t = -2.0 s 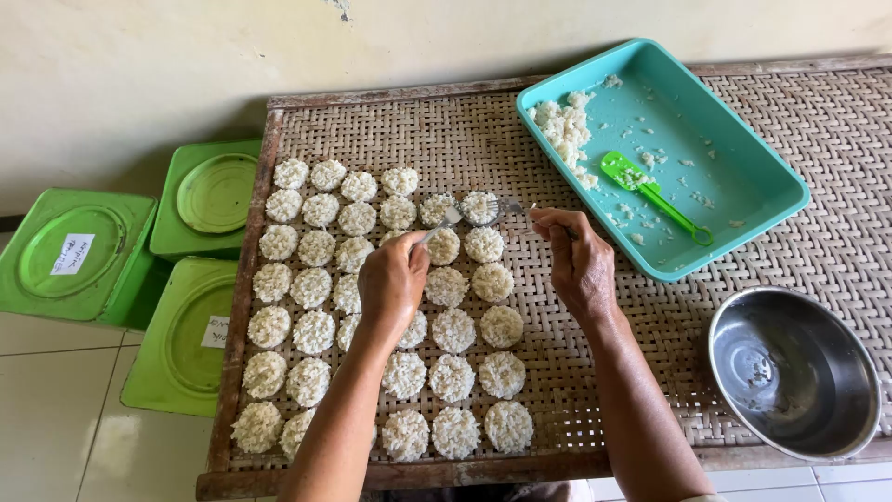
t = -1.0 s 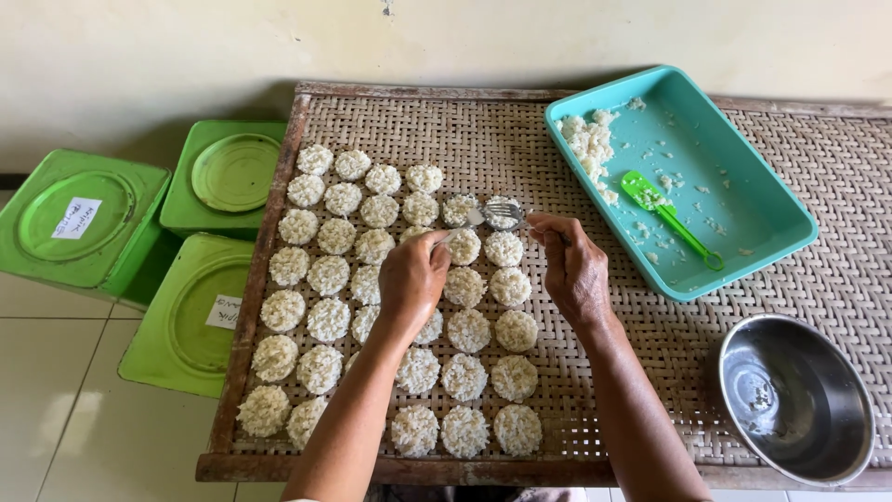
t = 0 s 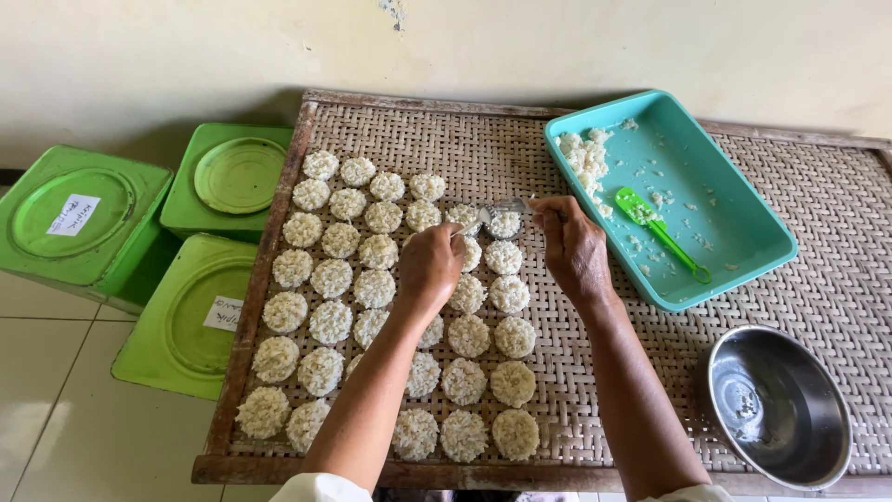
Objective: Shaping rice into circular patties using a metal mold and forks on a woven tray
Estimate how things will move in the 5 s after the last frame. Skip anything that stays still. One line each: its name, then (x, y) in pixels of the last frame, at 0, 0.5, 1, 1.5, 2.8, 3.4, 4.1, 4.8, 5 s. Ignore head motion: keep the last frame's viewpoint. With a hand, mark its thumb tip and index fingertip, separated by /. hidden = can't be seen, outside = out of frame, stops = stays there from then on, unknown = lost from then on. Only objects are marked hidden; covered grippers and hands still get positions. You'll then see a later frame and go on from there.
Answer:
metal fork: (530, 209) (637, 193) (639, 178) (644, 173) (505, 210) (515, 205) (504, 209) (340, 271) (332, 288)
metal fork: (460, 231) (451, 229) (440, 229) (422, 224) (423, 235) (421, 235) (420, 231) (367, 240) (363, 250)
left hand: (454, 240)/(457, 234) (447, 245)/(451, 234) (431, 241)/(436, 229) (410, 236)/(413, 225) (414, 248)/(418, 238) (414, 251)/(417, 239) (412, 240)/(415, 232) (348, 252)/(363, 268) (338, 272)/(358, 274)
right hand: (549, 209)/(538, 209) (668, 190)/(656, 189) (684, 181)/(683, 178) (695, 186)/(689, 182) (543, 205)/(531, 205) (546, 203)/(535, 202) (534, 209)/(521, 207) (456, 234)/(458, 202) (493, 202)/(468, 186)

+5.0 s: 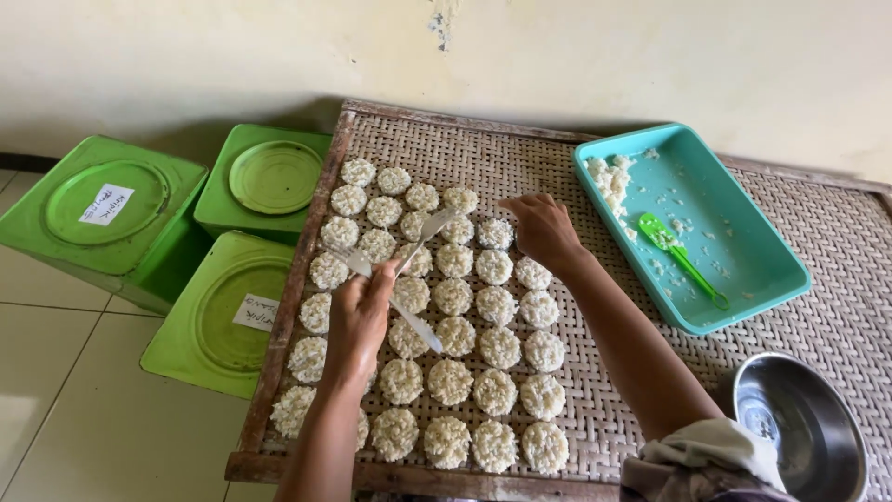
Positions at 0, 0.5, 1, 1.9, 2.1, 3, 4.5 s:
metal fork: (379, 287) (379, 289) (380, 286) (381, 289) (387, 289) (393, 296) (393, 299)
metal fork: (411, 254) (408, 258) (409, 255) (413, 258) (419, 260) (425, 269) (423, 274)
metal ring mold: (495, 234) (493, 230) (492, 221) (493, 204) stops
left hand: (388, 272)/(403, 276) (388, 277)/(402, 271) (387, 278)/(400, 268) (393, 279)/(404, 271) (394, 284)/(407, 273) (403, 289)/(414, 279) (404, 291)/(416, 282)
right hand: (523, 221)/(500, 205) (510, 219)/(498, 214) (504, 199)/(503, 200) (528, 182)/(530, 198) (540, 210)/(533, 212) (546, 223)/(531, 220) (543, 223)/(527, 222)

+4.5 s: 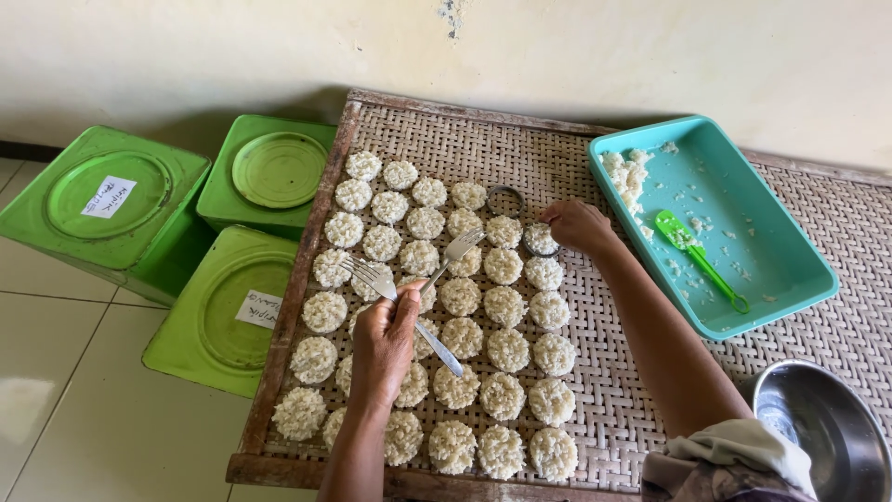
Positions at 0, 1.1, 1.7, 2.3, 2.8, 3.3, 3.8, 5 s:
metal fork: (399, 307) (393, 308) (394, 317) (462, 313) (570, 251) (583, 195) (587, 187) (597, 178)
metal fork: (431, 280) (426, 278) (428, 286) (496, 284) (598, 236) (607, 184) (607, 179) (616, 172)
metal ring mold: (541, 237) (548, 206) (548, 214) stops
green plastic spatula: (698, 258) (698, 258) (698, 258) (712, 265) (734, 227) (710, 193) (702, 187) (714, 188)
left hand: (410, 299)/(424, 289) (404, 300)/(415, 288) (410, 307)/(420, 297) (478, 302)/(489, 294) (582, 247)/(586, 244) (596, 187)/(588, 198) (597, 179)/(591, 184) (607, 170)/(598, 174)
right hand: (558, 224)/(541, 223) (563, 181)/(555, 190) (685, 219)/(683, 204) (722, 292)/(735, 277) (758, 247)/(744, 233) (723, 212)/(712, 199) (709, 203)/(700, 188) (727, 207)/(716, 192)

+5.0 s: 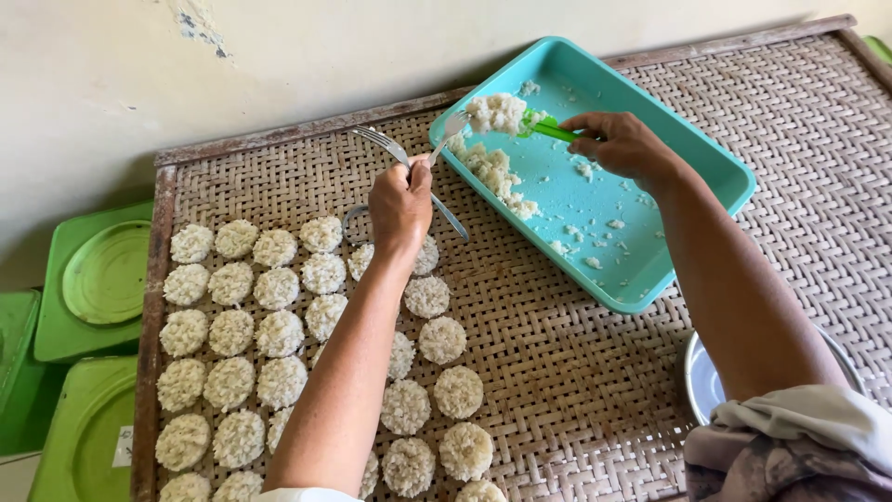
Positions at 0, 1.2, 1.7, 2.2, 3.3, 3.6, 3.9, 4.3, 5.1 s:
metal fork: (414, 173) (264, 283) (288, 285) (279, 295) (265, 286) (282, 288) (296, 290) (324, 262) (343, 261)
metal fork: (432, 158) (274, 256) (305, 260) (293, 269) (279, 267) (294, 268) (309, 269) (344, 236) (368, 236)
green plastic spatula: (553, 131) (402, 204) (382, 201) (379, 214) (357, 197) (357, 206) (382, 207) (581, 128) (564, 173)
scoop of sticky rice: (496, 113) (368, 202) (364, 212) (362, 219) stops
left hand: (415, 163)/(418, 166) (262, 279)/(276, 268) (287, 282)/(298, 272) (278, 292)/(291, 281) (267, 284)/(282, 277) (282, 286)/(296, 277) (295, 288)/(308, 278) (329, 254)/(338, 253) (347, 258)/(357, 250)
right hand: (575, 148)/(563, 131) (429, 205)/(408, 194) (423, 200)/(396, 196) (427, 207)/(400, 207) (398, 178)/(394, 190) (405, 190)/(393, 196) (428, 192)/(409, 189) (615, 133)/(606, 124) (595, 190)/(588, 171)

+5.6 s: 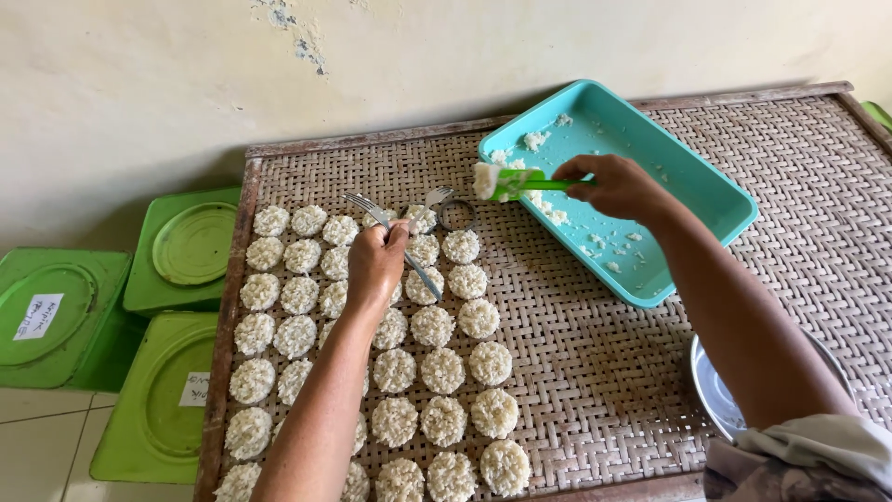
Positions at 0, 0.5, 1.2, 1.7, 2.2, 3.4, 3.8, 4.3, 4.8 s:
metal fork: (396, 238) (394, 243) (402, 212) (486, 176) (504, 206) (503, 203) (501, 203) (502, 191) (512, 189)
metal fork: (414, 218) (412, 235) (418, 179) (423, 218) (424, 220) (428, 220) (433, 222) (417, 205) (428, 218)
green plastic spatula: (541, 183) (507, 184) (602, 199) stops
scoop of sticky rice: (488, 181) (461, 205) (450, 206) (450, 206) (460, 200) stops
left hand: (401, 234)/(406, 231) (400, 243)/(405, 241) (399, 201)/(412, 208) (426, 220)/(425, 219) (412, 235)/(417, 227) (415, 234)/(419, 226) (424, 236)/(426, 230) (409, 217)/(413, 212) (417, 231)/(421, 223)
right hand: (568, 193)/(557, 179) (545, 183)/(520, 179) (489, 226)/(475, 209) (542, 183)/(532, 180) (514, 209)/(505, 204) (519, 209)/(510, 207) (517, 206)/(507, 205) (518, 200)/(508, 195) (527, 194)/(516, 190)

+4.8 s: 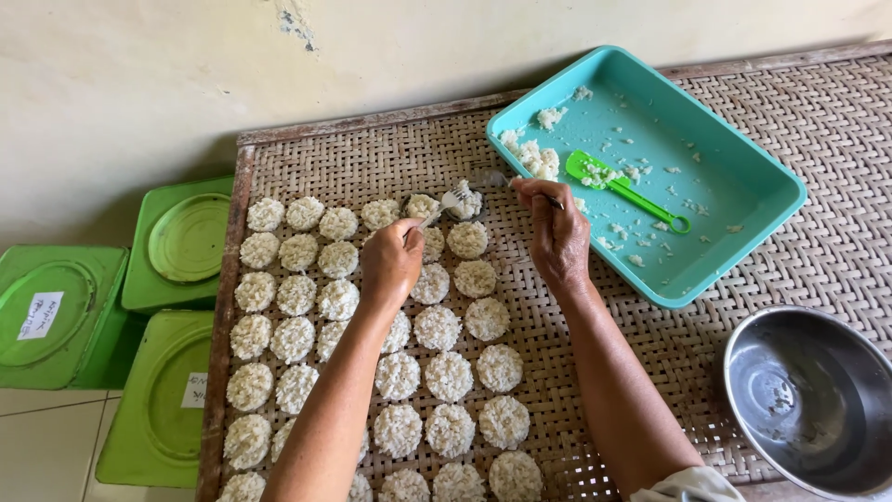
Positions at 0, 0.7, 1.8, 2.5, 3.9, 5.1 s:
metal fork: (519, 187) (518, 188) (513, 188) (508, 197) (503, 197) (496, 200)
metal fork: (428, 219) (422, 214) (410, 215) (416, 232) stops
left hand: (416, 234)/(421, 224) (408, 230)/(411, 220) (397, 232)/(402, 222) (402, 247)/(409, 235) stops
right hand: (536, 192)/(524, 188) (548, 190)/(531, 187) (537, 194)/(523, 191) (537, 191)/(522, 193) (523, 197)/(510, 197) (515, 201)/(501, 199)

